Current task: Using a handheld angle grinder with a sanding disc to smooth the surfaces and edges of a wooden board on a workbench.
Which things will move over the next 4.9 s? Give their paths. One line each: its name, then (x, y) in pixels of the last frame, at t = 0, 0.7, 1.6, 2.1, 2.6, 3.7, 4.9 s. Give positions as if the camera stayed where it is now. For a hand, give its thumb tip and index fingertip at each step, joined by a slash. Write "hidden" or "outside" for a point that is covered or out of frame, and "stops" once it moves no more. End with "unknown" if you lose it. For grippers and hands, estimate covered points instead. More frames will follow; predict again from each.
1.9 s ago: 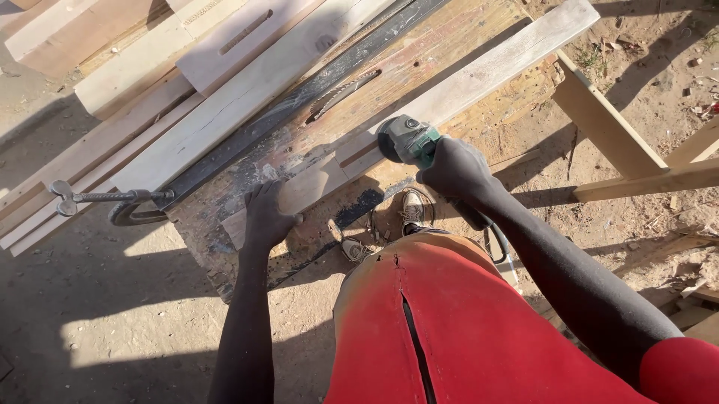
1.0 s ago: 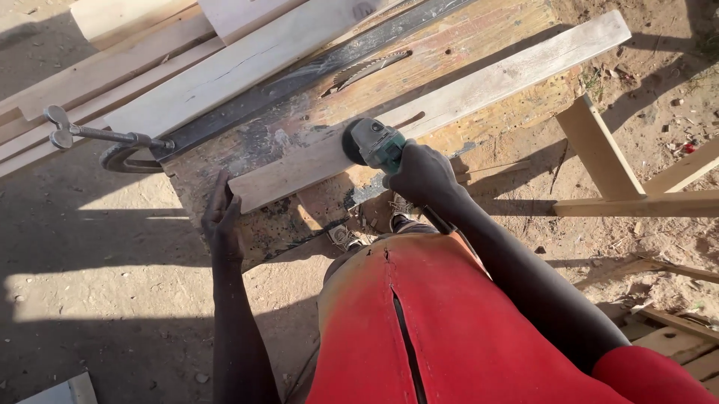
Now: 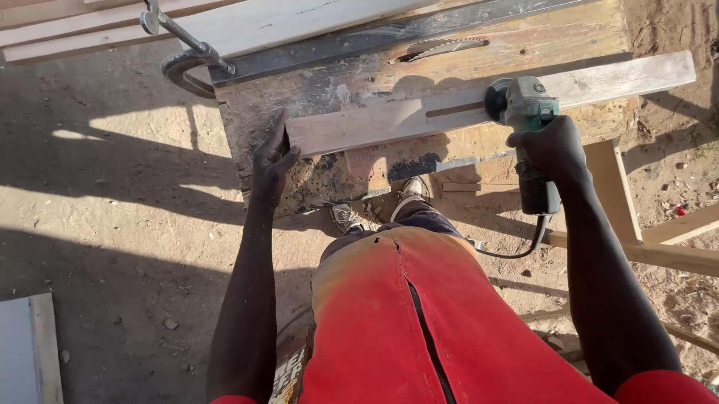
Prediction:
green and grey angle grinder: (532, 126) (537, 102) (577, 92) (539, 129) (711, 114) outside (572, 141)
long pale wooden board with a slot: (490, 104) (490, 102) (489, 103) (467, 118) (458, 126) (449, 125) (460, 114)
left hand: (300, 145)/(287, 108) (299, 141)/(288, 117) (358, 154)/(348, 102) (344, 157)/(360, 123) (348, 169)/(364, 129) (353, 162)/(368, 128) (366, 175)/(350, 132)
right hand: (502, 143)/(530, 143) (506, 124)/(531, 122) (552, 117)/(573, 108) (519, 158)/(534, 144) (681, 130)/(688, 126) outside (559, 166)/(566, 163)

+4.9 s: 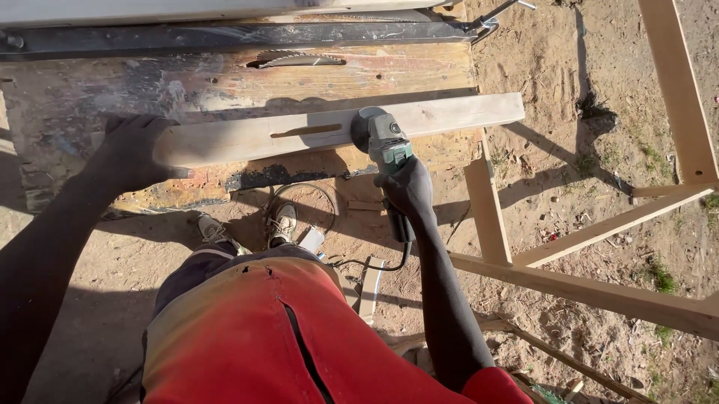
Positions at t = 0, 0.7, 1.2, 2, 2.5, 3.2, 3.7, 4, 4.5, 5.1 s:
green and grey angle grinder: (392, 162) (453, 167) (305, 166) (177, 175) (182, 191) (154, 207) (224, 163) (83, 193) (215, 178) (186, 168)
left hand: (189, 180)/(176, 131) (144, 176)/(138, 128) (129, 193)/(66, 149) (146, 273)/(172, 226) (192, 249)/(208, 248) (129, 262)/(129, 272) (65, 272)/(75, 278) (70, 289)/(80, 292) (53, 294)/(64, 299) (68, 305)/(78, 304)
right hand: (380, 185)/(389, 182) (430, 181)/(440, 186) (291, 196)/(312, 186) (140, 194)/(190, 189) (152, 212)/(172, 212) (138, 246)/(152, 233) (203, 183)/(223, 185) (74, 228)/(90, 222) (191, 207)/(213, 204) (168, 197)/(184, 193)

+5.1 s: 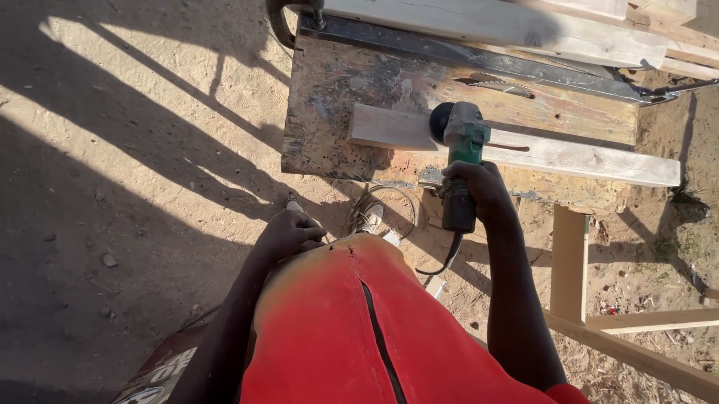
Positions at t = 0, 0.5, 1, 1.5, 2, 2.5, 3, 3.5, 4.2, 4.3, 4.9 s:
green and grey angle grinder: (464, 156) (428, 155) (414, 160) (404, 158) (420, 159) (412, 146) (380, 147) (376, 153) (388, 163) (371, 167) (489, 164)
left hand: (324, 235)/(323, 237) (421, 215)/(399, 176) (437, 210)/(422, 185) (433, 213)/(423, 191) (445, 214)/(441, 199) (432, 198)/(426, 180) (406, 202)/(404, 188) (397, 210)/(397, 196) (401, 222)/(400, 204) (394, 223)/(393, 211) (495, 212)/(481, 197)
right hand: (442, 174)/(445, 174) (409, 174)/(412, 176) (399, 182)/(403, 181) (385, 183)/(392, 184) (399, 178)/(404, 180) (394, 166)/(399, 169) (364, 170)/(372, 172) (360, 176)/(367, 177) (367, 182)/(375, 186) (352, 191)/(365, 193) (469, 176)/(470, 180)

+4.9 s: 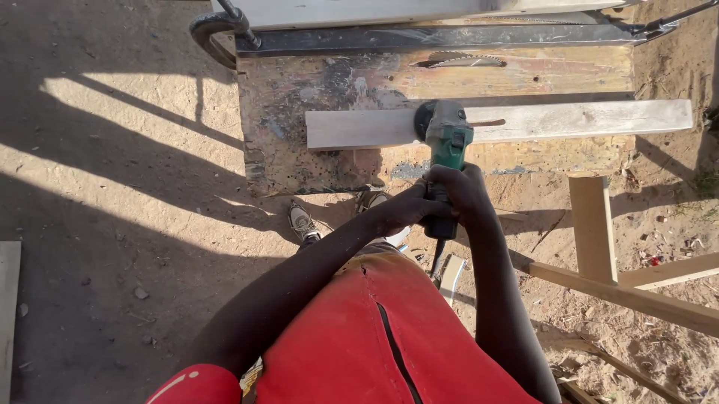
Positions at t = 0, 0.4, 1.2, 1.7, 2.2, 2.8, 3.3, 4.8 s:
green and grey angle grinder: (447, 157) (367, 172) (428, 185) (341, 190) (395, 185) (348, 173) (441, 165) (542, 164)
left hand: (458, 209)/(447, 191) (399, 225)/(399, 210) (415, 237)/(431, 207) (360, 243)/(371, 209) (390, 237)/(408, 210) (341, 248)/(338, 225) (310, 238)/(299, 222) (358, 130)/(343, 88)
right hand: (427, 174)/(432, 175) (349, 199)/(363, 192) (412, 210)/(419, 204) (332, 214)/(342, 199) (381, 208)/(390, 202) (337, 200)/(350, 185) (419, 188)/(424, 182) (517, 177)/(522, 175)

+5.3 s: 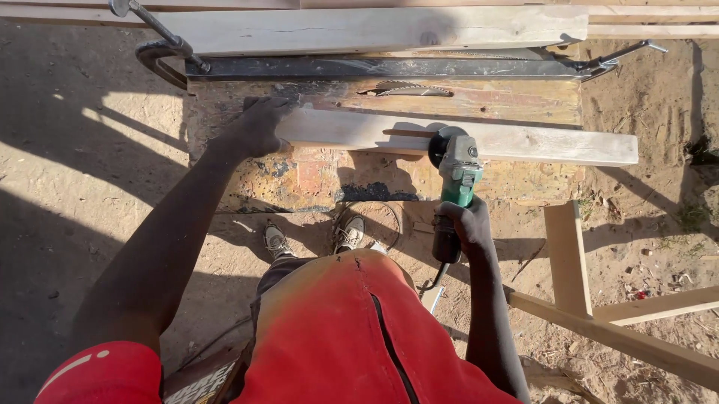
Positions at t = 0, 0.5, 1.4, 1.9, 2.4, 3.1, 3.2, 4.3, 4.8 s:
green and grey angle grinder: (456, 191) (505, 186) (455, 193) (442, 189) (452, 176) (343, 145) (313, 144) (321, 145) (263, 142)
long pale wooden board with a slot: (445, 138) (439, 140) (438, 144) (422, 158) (407, 157) (401, 155) stops
left hand: (292, 150)/(295, 110) (295, 153)/(292, 129) (277, 183)/(284, 155) (265, 183)/(270, 148) (245, 174)/(226, 155) (217, 180)/(215, 168) (217, 180)/(215, 171) (215, 181)/(213, 175) (219, 180)/(213, 178)
right hand: (434, 210)/(438, 205) (478, 207)/(485, 198) (431, 215)/(439, 209) (423, 206)/(426, 198) (435, 189)/(440, 187) (330, 162)/(340, 166) (301, 160)/(312, 163) (306, 162)/(321, 166) (249, 168)/(267, 163)

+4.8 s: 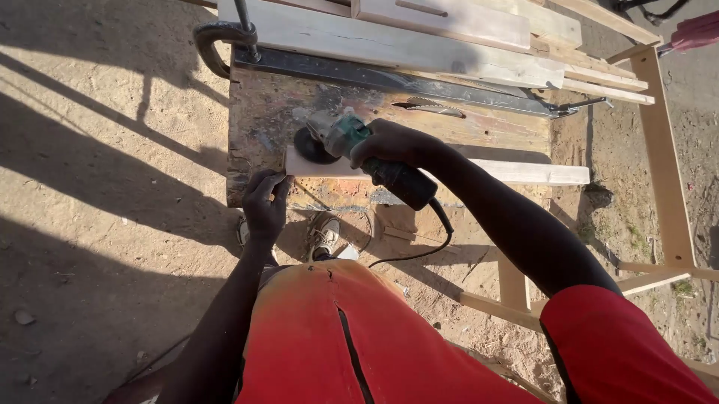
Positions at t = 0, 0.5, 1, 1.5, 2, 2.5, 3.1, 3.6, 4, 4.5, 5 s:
green and grey angle grinder: (362, 146) (480, 161) (431, 161) (603, 176) (602, 175) (608, 172) (641, 220) (601, 241) (608, 239) (577, 240) (536, 238)
long pale wooden board with a slot: (438, 168) (443, 170) (456, 169) (470, 167) (456, 170) (455, 172) (454, 175) (488, 162) (455, 151) (460, 157) (453, 160)
left hand: (292, 177)/(285, 174) (288, 180)/(286, 174) (298, 176)/(291, 175) (378, 184)/(345, 135) (366, 181)/(366, 143) (372, 184)/(365, 154) (406, 191)/(406, 157) (448, 177)/(434, 155) (420, 162)/(413, 133) (409, 176)/(422, 152) (343, 176)/(350, 138)
right hand: (349, 169)/(357, 165) (466, 172)/(470, 174) (415, 178)/(421, 174) (591, 183)/(591, 182) (589, 182)/(587, 178) (596, 175)/(598, 175) (633, 216)/(628, 217) (594, 238)/(587, 239) (602, 238)/(595, 236) (570, 241)/(563, 237) (518, 241)/(520, 238)

